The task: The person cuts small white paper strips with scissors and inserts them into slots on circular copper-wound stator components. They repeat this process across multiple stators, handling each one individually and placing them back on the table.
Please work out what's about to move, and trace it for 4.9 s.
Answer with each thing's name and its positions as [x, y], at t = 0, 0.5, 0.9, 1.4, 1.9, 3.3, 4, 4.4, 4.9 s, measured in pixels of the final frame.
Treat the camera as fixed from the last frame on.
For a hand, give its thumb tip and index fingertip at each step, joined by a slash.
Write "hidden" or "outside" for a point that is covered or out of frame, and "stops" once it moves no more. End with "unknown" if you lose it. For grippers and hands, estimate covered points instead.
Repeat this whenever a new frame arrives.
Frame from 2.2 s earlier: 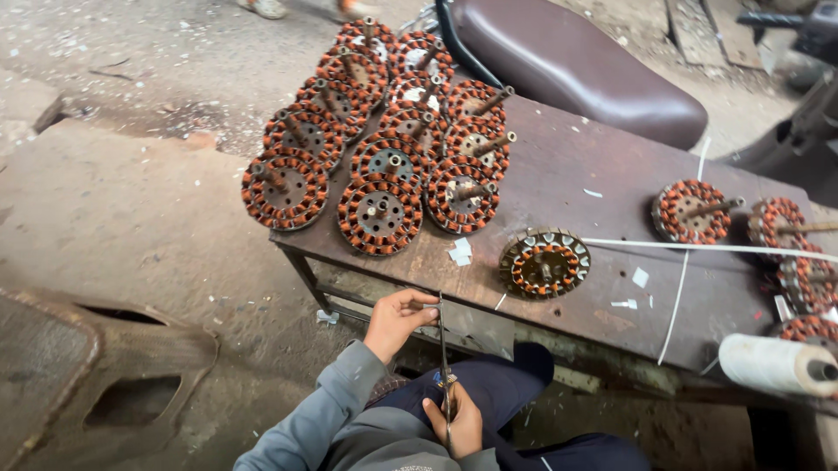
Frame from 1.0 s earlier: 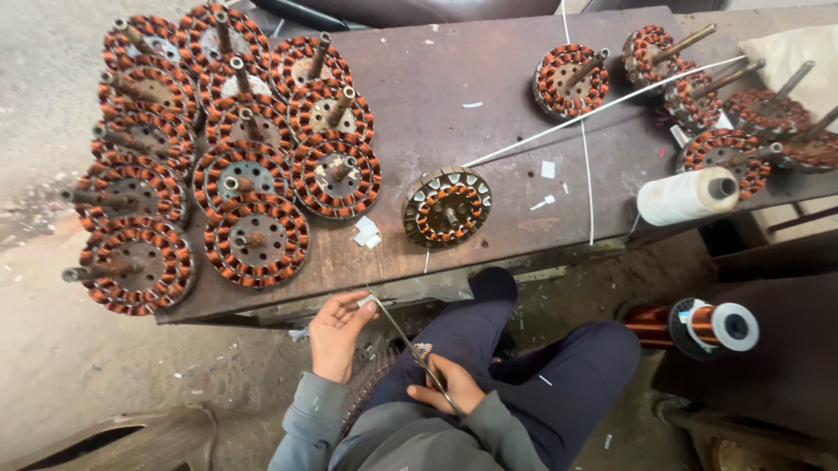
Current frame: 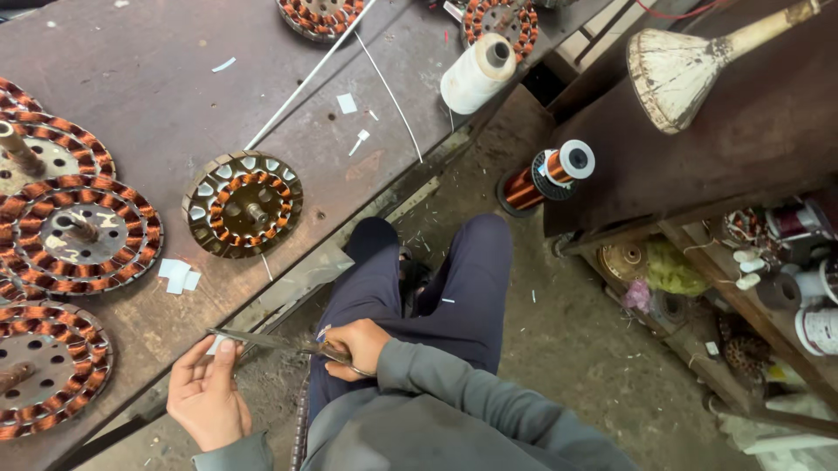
large metal scissors: [304, 347] [297, 360] [266, 369] [261, 370] [282, 362] [253, 374] [277, 412] [316, 344] [332, 399]
small white paper piece: [221, 344] [227, 335] [210, 346] [203, 345] [217, 352] [234, 349] [212, 363] [279, 354] [342, 331]
left hand: [226, 348]/[210, 338] [230, 341]/[214, 329] [221, 353]/[204, 347] [208, 349]/[194, 342] [215, 361]/[199, 355] [239, 352]/[231, 344] [211, 369]/[207, 363] [280, 363]/[273, 351] [339, 341]/[334, 324]
right hand: [329, 371]/[346, 354] [319, 397]/[344, 369] [309, 376]/[332, 368] [307, 388]/[330, 369] [311, 391]/[307, 360] [307, 385]/[329, 370] [341, 366]/[335, 350] [354, 320]/[351, 309] [370, 291]/[367, 284]

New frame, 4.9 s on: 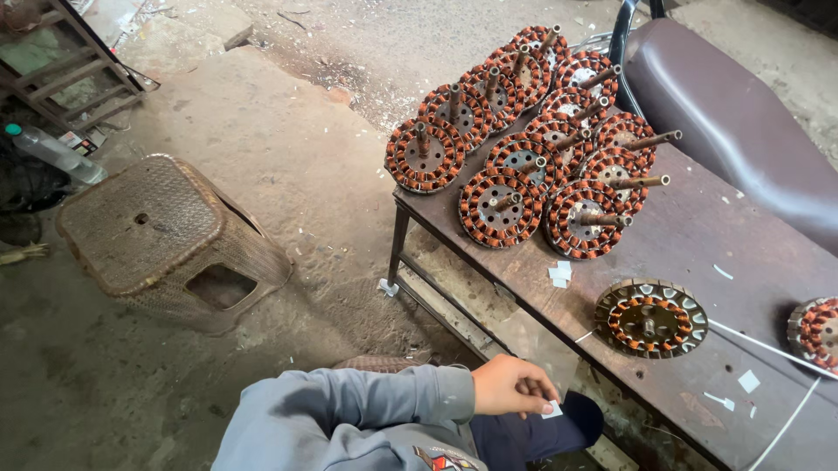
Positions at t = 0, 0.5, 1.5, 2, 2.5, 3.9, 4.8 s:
large metal scissors: [503, 412] [455, 430] stops
partly wound stator with empty outer slots: [651, 319] [651, 319] [651, 319] [651, 319] [618, 298] [641, 321] [644, 319]
small white paper piece: [551, 409] [563, 422] [535, 402] [603, 360] [632, 292] [643, 326] [649, 331]
left hand: [545, 410]/[552, 400] [552, 419]/[561, 411] [530, 395]/[524, 384] [576, 304]/[589, 289] [591, 311]/[595, 272] [612, 323]/[650, 305] [612, 324]/[647, 306]
right hand: [535, 416]/[534, 410] [564, 418]/[560, 410] [525, 414]/[545, 397] [600, 368]/[611, 373] [628, 291]/[638, 292] [648, 329]/[660, 326] [631, 336]/[667, 334]

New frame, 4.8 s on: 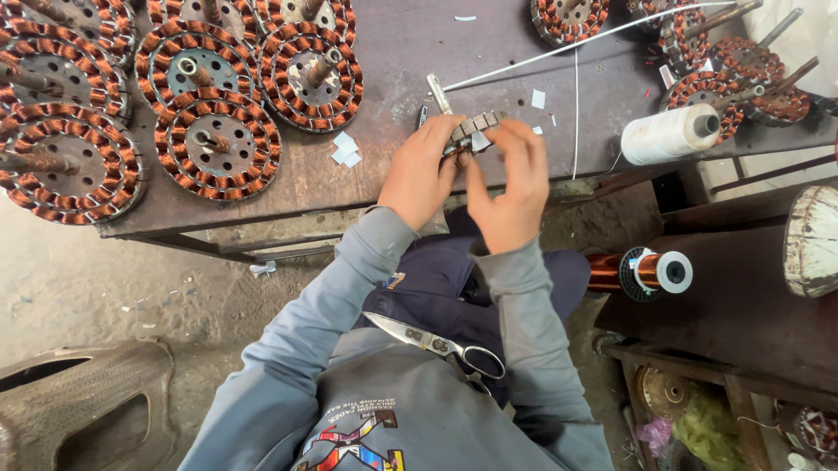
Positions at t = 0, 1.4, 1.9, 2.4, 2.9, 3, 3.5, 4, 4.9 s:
large metal scissors: [436, 344] [436, 344] [436, 344] [436, 344] [436, 344] [436, 344] [436, 344] [435, 335] [499, 285]
partly wound stator with empty outer slots: [469, 132] [460, 156] [463, 157] [462, 150] [453, 112] [454, 116] [463, 156] stops
small white paper piece: [479, 141] [470, 158] [478, 168] [469, 132] [460, 96] [458, 94] hidden hidden hidden
small white paper piece: [538, 99] [538, 99] [538, 99] [538, 99] [538, 99] [538, 99] [538, 99] [512, 138] [461, 212]
left hand: [453, 158]/[461, 120] [460, 180]/[461, 147] [463, 191]/[469, 157] [457, 172]/[473, 140] [449, 114]/[440, 86] [443, 110]/[439, 86] [434, 81]/[450, 50] [559, 142]/[552, 74] [462, 221]/[465, 201]
right hand: [472, 158]/[492, 132] [476, 167]/[484, 144] [485, 177]/[491, 160] [478, 159]/[489, 142] [473, 98]/[473, 74] [472, 96]/[470, 67] [483, 327]/[484, 318] [465, 366]/[466, 346] [467, 333]/[474, 314]

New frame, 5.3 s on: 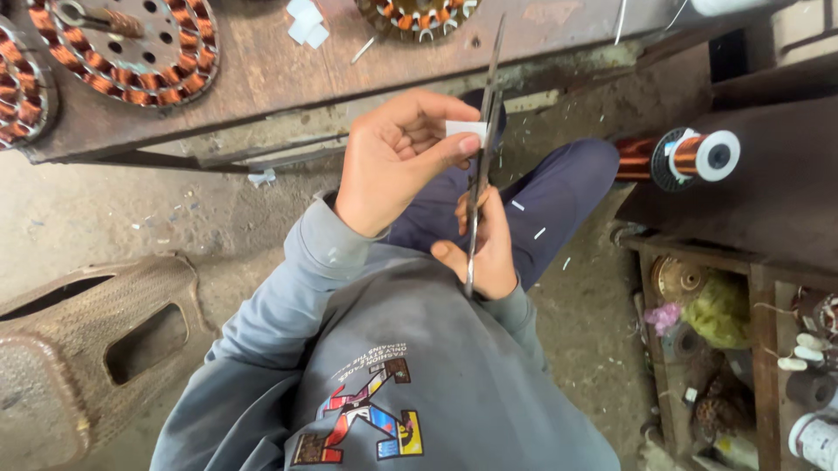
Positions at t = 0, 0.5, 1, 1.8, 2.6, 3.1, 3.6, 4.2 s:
large metal scissors: [478, 183] [483, 185] [488, 195] [493, 230] [502, 215] [483, 221] [444, 240] [444, 240]
small white paper piece: [466, 132] [473, 134] [485, 147] [502, 170] [504, 179] [455, 123] [476, 161] [470, 166]
left hand: [469, 142]/[470, 112] [475, 144]/[470, 117] [481, 165]/[486, 134] [493, 173]/[499, 145] [497, 179]/[500, 160] [451, 129]/[444, 107] [467, 167]/[467, 152] [463, 170]/[456, 167]
right hand: [431, 251]/[463, 210] [426, 237]/[467, 208] [448, 237]/[472, 215] [462, 271]/[483, 258] [473, 258]/[491, 249] [474, 270]/[492, 268] [489, 199]/[488, 185] [482, 170]/[487, 158]

